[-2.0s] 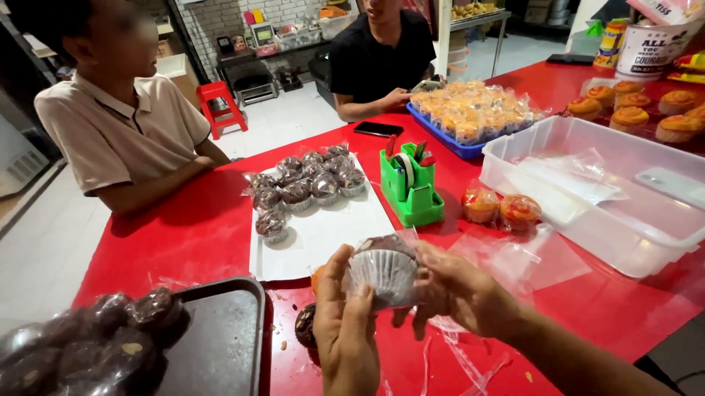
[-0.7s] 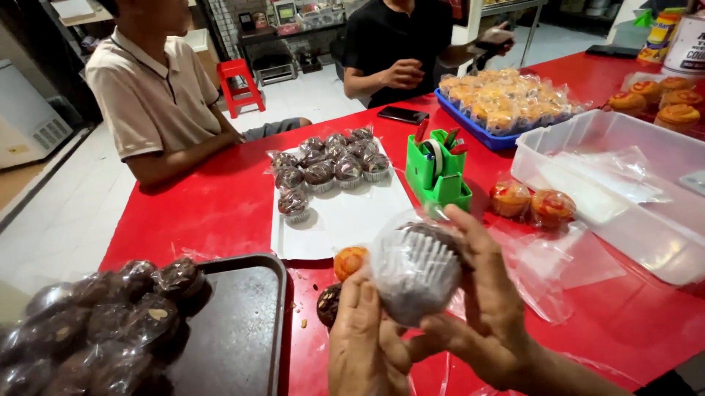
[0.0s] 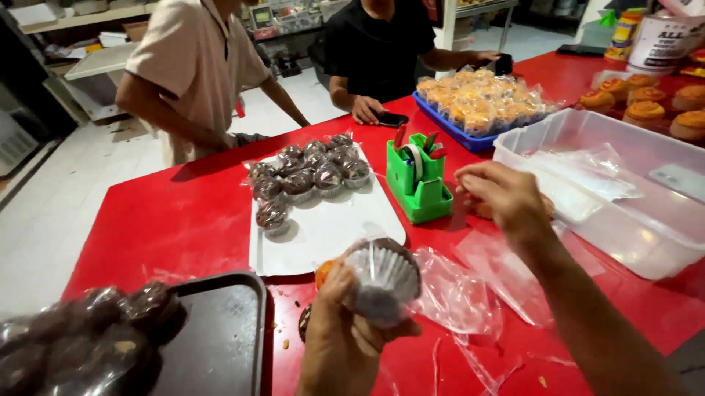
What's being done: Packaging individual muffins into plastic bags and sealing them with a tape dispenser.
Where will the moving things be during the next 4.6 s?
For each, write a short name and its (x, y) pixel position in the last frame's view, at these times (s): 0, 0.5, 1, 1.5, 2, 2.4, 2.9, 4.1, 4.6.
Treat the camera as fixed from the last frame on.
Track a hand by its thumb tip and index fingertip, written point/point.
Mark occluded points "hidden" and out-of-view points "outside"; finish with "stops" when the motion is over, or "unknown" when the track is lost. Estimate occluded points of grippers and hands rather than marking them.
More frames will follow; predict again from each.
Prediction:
plastic-wrapped chocolate muffin: (381, 279) (368, 253) (384, 249) (406, 236) (419, 221) (428, 209) (403, 248) (351, 267) (363, 268)
left hand: (352, 275)/(368, 253) (366, 245)/(361, 231) (382, 237)/(374, 222) (425, 246)/(400, 202) (452, 235)/(431, 186) (450, 221)/(430, 188) (416, 242)/(402, 217) (354, 256)/(335, 236) (366, 256)/(349, 237)
right hand: (466, 185)/(453, 181) (430, 175)/(445, 182) (422, 183)/(427, 180) (433, 193)/(434, 196) (433, 200)/(431, 204) (449, 200)/(451, 207) (438, 255)/(442, 271) (404, 162)/(402, 154) (389, 267)/(399, 279)

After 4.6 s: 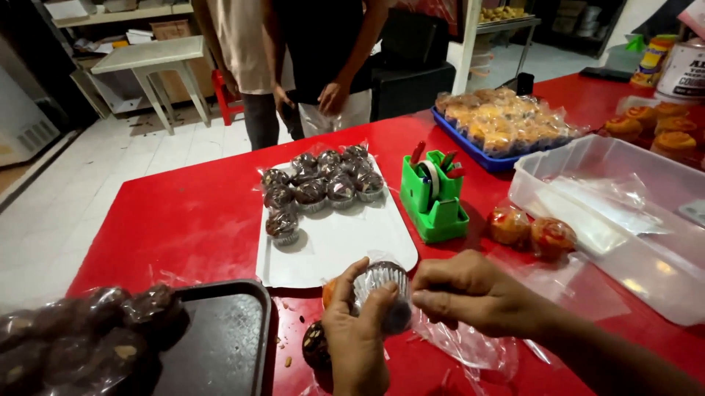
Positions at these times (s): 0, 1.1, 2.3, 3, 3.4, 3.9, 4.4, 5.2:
plastic-wrapped chocolate muffin: (383, 295) (402, 294) (412, 300) (238, 377) outside outside (204, 305) (199, 294)
left hand: (389, 283)/(370, 259) (432, 302)/(401, 262) (420, 307)/(405, 262) (270, 387)/(237, 354) outside outside/(222, 387) (209, 319)/(210, 304) (301, 244)/(267, 217)
right hand: (416, 300)/(424, 313) (421, 307)/(439, 317) (429, 319)/(454, 334) (412, 364)/(419, 372) outside outside outside outside

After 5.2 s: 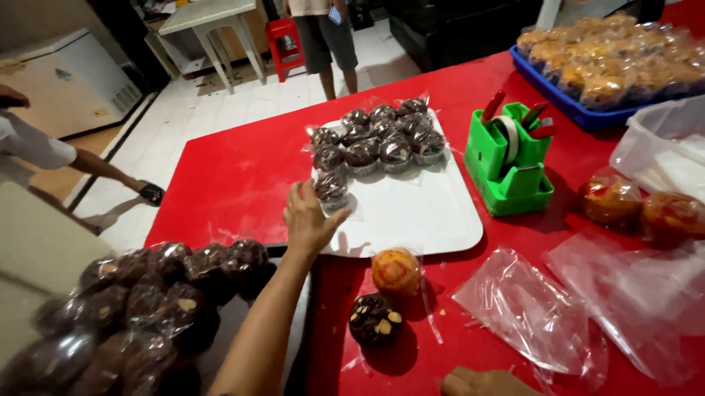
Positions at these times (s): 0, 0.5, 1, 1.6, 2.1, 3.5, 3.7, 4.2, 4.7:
plastic-wrapped chocolate muffin: (332, 189) (339, 183) (359, 228) (438, 306) (447, 337) (478, 337) (478, 337) (478, 337) (470, 336)
left hand: (346, 212)/(311, 182) (360, 195)/(329, 179) (340, 213)/(353, 204) (389, 273)/(429, 273) (445, 327)/(432, 308) (491, 204)/(515, 162) (494, 200)/(523, 167) (503, 229)/(504, 175) (476, 359)/(463, 315)

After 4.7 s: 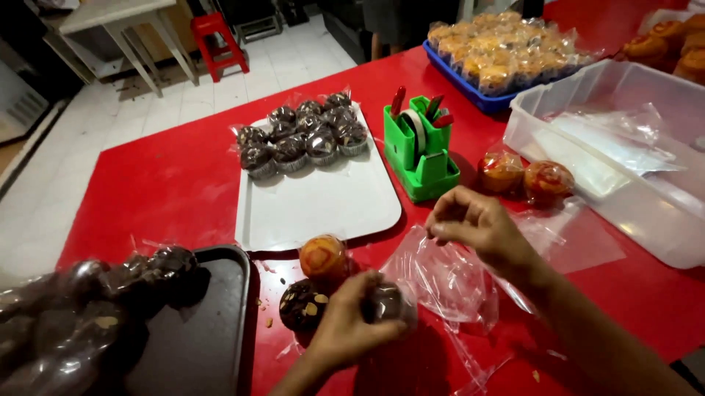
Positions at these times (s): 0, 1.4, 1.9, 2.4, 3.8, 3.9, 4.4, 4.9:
plastic-wrapped chocolate muffin: (388, 305) (352, 320) (360, 317) (363, 333) (371, 382) (363, 391) outside (398, 344)
left hand: (402, 326)/(391, 290) (377, 306)/(369, 259) (377, 301)/(374, 265) (389, 291)/(373, 279) (416, 358)/(415, 300) (407, 369)/(410, 306) (385, 319)/(409, 313) (391, 308)/(403, 307)
right hand: (436, 231)/(433, 223) (422, 289)/(400, 282) (438, 308)/(409, 303) (439, 367)/(412, 358) (438, 319)/(399, 320) (433, 333)/(395, 334) (409, 317)/(388, 316) (409, 303)/(400, 304)

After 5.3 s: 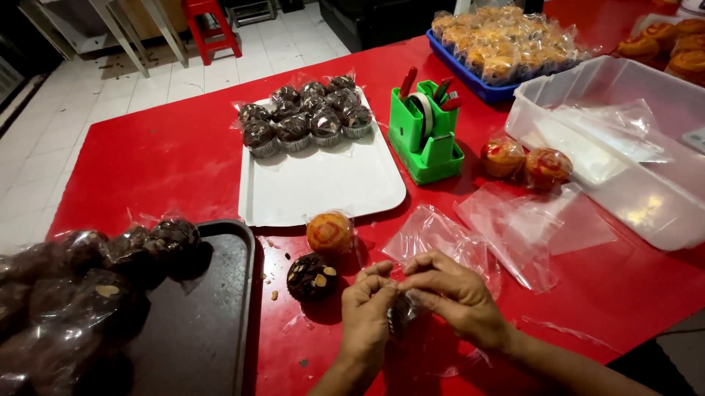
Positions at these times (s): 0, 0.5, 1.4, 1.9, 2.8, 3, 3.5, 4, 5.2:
plastic-wrapped chocolate muffin: (403, 308) (407, 308) (404, 301) (422, 276) (380, 255) (373, 255) (370, 253) (378, 251) (405, 241)
left hand: (400, 283)/(400, 294) (389, 275)/(397, 282) (415, 307)/(395, 268) (432, 289)/(397, 234) (371, 252)/(361, 228) (364, 255)/(352, 229) (356, 257)/(354, 227) (389, 258)/(360, 223) (401, 251)/(374, 220)
right hand: (414, 295)/(398, 284) (435, 307)/(423, 268) (415, 299)/(424, 231) (435, 273)/(469, 195) (415, 295)/(384, 278) (404, 276)/(383, 260) (392, 261)/(372, 241) (403, 256)/(386, 240) (428, 237)/(409, 211)

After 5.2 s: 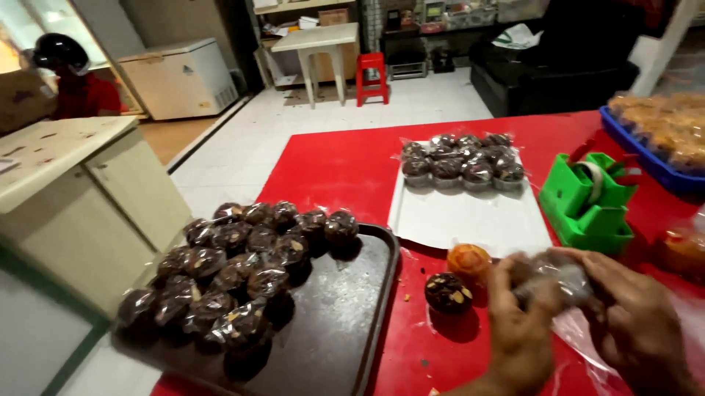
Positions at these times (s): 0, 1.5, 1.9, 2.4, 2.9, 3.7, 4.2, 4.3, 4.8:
plastic-wrapped chocolate muffin: (551, 282) (514, 340) (522, 334) (522, 334) (522, 334) (522, 334) (525, 318) (531, 320) (516, 329)
left hand: (550, 285)/(522, 254) (525, 360)/(512, 312) (558, 287)/(545, 236) (574, 233)/(583, 182) (577, 228)/(602, 189) (584, 284)/(583, 210) (544, 335)/(522, 290) (544, 335)/(523, 286) (564, 373)/(482, 283)
right hand: (580, 283)/(560, 257) (523, 314)/(519, 305) (644, 211)/(639, 216) (579, 208)/(583, 211) (595, 211)/(597, 209) (628, 229)/(626, 240) (638, 285)/(626, 276) (626, 305)/(619, 285) (596, 343)/(605, 276)

